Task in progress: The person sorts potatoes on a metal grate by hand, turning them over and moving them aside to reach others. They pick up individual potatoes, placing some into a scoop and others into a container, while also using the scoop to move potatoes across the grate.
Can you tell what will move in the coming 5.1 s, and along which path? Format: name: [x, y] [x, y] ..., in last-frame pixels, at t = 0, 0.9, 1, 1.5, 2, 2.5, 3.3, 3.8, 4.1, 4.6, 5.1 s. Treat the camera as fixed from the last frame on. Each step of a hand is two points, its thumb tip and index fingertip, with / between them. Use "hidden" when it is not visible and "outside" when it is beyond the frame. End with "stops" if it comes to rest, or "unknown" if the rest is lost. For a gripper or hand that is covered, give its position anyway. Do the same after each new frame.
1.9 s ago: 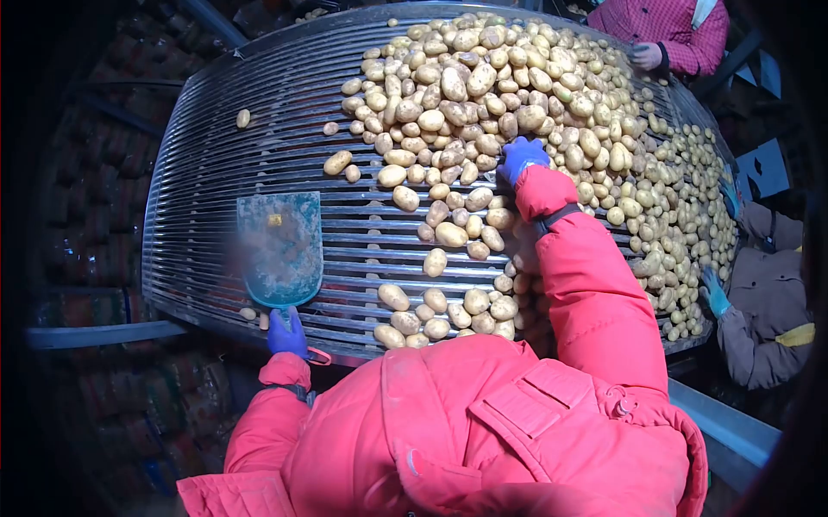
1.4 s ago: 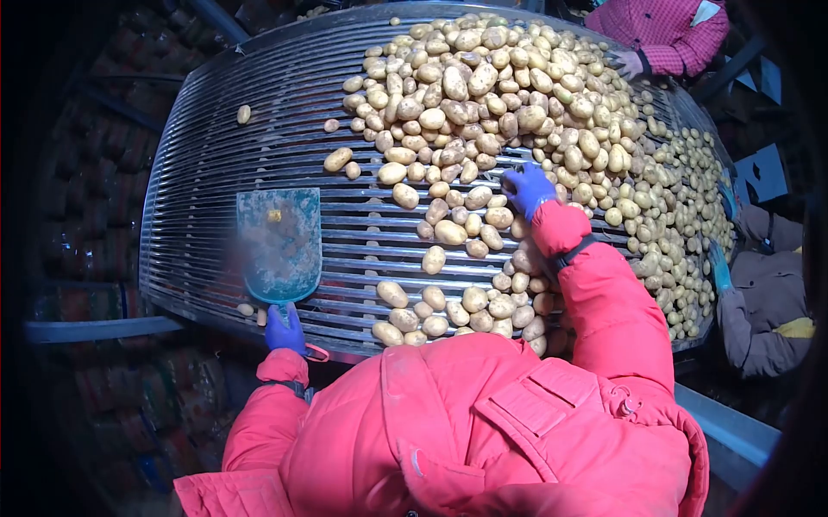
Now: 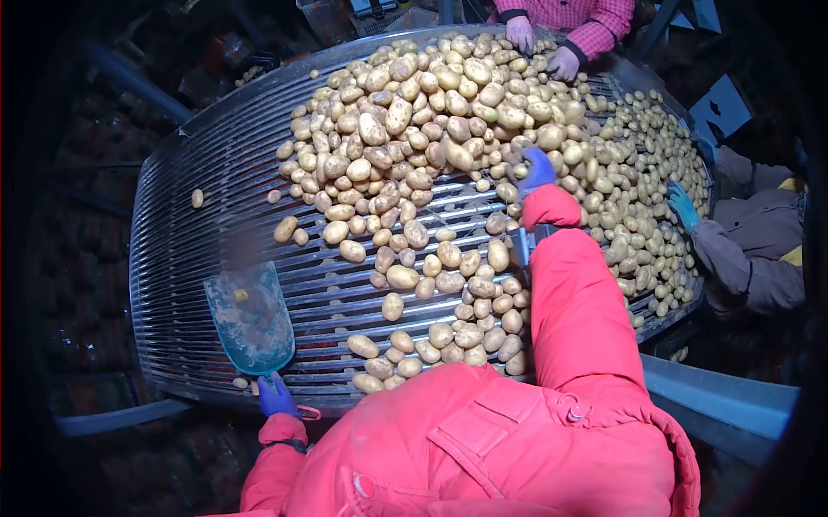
right hand: [520, 157]/[523, 151] [602, 168]/[607, 156] [599, 167]/[604, 157] [600, 172]/[600, 168] [571, 186]/[570, 178] [553, 188]/[555, 177] [566, 183]/[565, 174] [601, 178]/[596, 171] [566, 176]/[570, 166] [549, 183]/[544, 176] [540, 189]/[545, 177]

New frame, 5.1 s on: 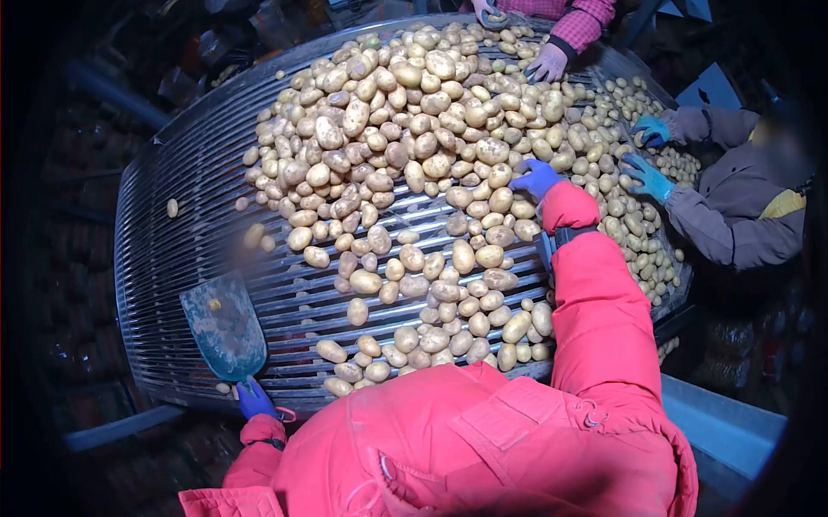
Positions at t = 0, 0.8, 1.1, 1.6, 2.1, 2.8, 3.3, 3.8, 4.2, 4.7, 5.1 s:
handful of potatoes: hidden [497, 283] [544, 381] hidden hidden hidden hidden hidden hidden hidden hidden
right hand: [509, 185]/[515, 172] [487, 274]/[487, 243] [543, 394]/[546, 361] [515, 462]/[518, 452] [519, 410]/[516, 398] [458, 167]/[467, 152] [429, 141]/[441, 129] [412, 213]/[411, 213] [426, 205]/[425, 206] [413, 222]/[411, 210] [432, 253]/[431, 247]

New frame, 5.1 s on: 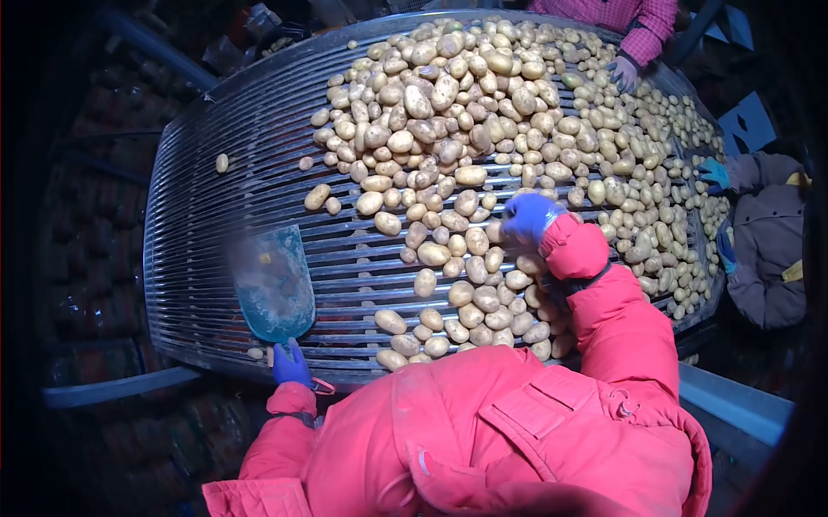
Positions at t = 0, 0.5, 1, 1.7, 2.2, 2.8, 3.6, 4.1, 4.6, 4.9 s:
handful of small potatoes: hidden hidden [519, 226] [519, 224] [519, 222] [522, 214] [491, 190] [474, 177] [525, 238] [581, 339]
right hand: [512, 230]/[509, 225] [499, 215]/[491, 198] [516, 211]/[495, 197] [485, 218]/[481, 207] [523, 202]/[490, 192] [537, 181]/[506, 186] [472, 148]/[484, 126] [472, 152]/[464, 154] [541, 200]/[499, 205] [600, 312]/[579, 325]

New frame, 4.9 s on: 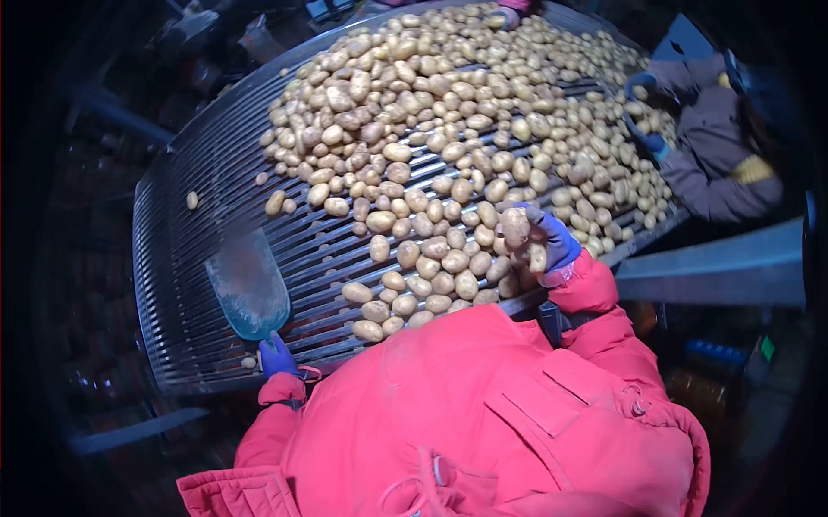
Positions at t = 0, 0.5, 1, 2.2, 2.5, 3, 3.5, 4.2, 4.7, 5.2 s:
teal plastic scoop: [248, 287] [258, 291] [254, 291] [206, 206] stops
handful of small potatoes: [521, 239] [580, 362] hidden hidden hidden hidden hidden hidden hidden hidden
large oblong blemished potato: hidden hidden hidden hidden hidden hidden [416, 167] [424, 192] [424, 192] [374, 194]
left hand: [275, 334]/[273, 343] [273, 328]/[272, 336] [272, 330]/[273, 338] [344, 111]/[321, 94] [369, 70]/[354, 59] [378, 108]/[369, 92] [420, 181]/[411, 156] [340, 119]/[340, 104] [378, 152]/[377, 139] [355, 185]/[369, 172]
right hand: [527, 205]/[515, 227] [571, 351]/[567, 353] [575, 341]/[581, 335] [553, 244]/[563, 223] stops

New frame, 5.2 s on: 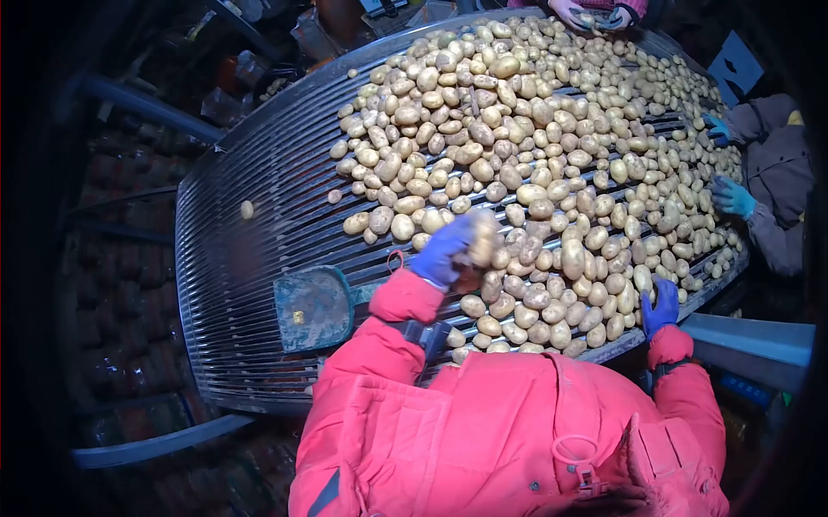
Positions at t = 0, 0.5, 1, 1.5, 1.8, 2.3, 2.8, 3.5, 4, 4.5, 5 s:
large oblong blemished potato: [483, 239] [458, 262] [458, 262] [458, 262] [458, 262] hidden hidden [577, 334] [636, 416] hidden hidden
left hand: [473, 237]/[484, 218] [433, 158]/[421, 153] [453, 165]/[433, 157] [448, 211]/[429, 204] [449, 261]/[433, 250] [510, 228]/[492, 216] [511, 251]/[491, 241] [583, 337]/[595, 311] [632, 392]/[633, 376] [576, 315]/[575, 306] [455, 282]/[453, 268]
right hand: [646, 294]/[656, 278] [646, 294]/[656, 277] [646, 292]/[656, 275] [645, 293]/[656, 277] [646, 293]/[655, 277] [645, 293]/[657, 278] [647, 293]/[658, 280] [614, 344]/[606, 316] [655, 412]/[652, 407] [635, 442]/[626, 438] [587, 360]/[592, 347]

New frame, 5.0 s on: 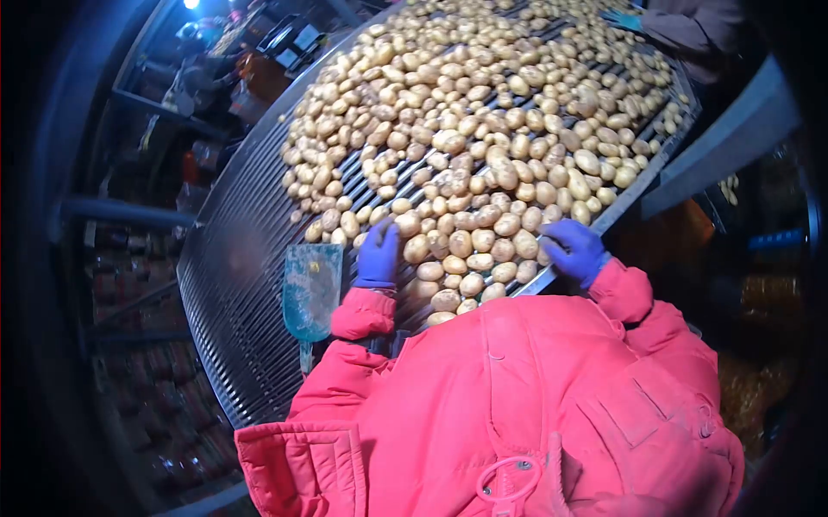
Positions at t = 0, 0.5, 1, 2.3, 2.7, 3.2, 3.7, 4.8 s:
left hand: [395, 229]/[392, 220] [428, 236]/[412, 210] [406, 261]/[399, 242] [431, 215]/[450, 211] [416, 242]/[414, 232] [410, 270]/[403, 251] [413, 300]/[405, 277] [431, 244]/[430, 252]
right hand: [548, 245]/[546, 230] [486, 248]/[472, 227] [494, 232]/[487, 220] [701, 240]/[684, 231] [609, 231]/[594, 233] [517, 258]/[505, 242] [519, 250]/[498, 230] [491, 240]/[488, 237]

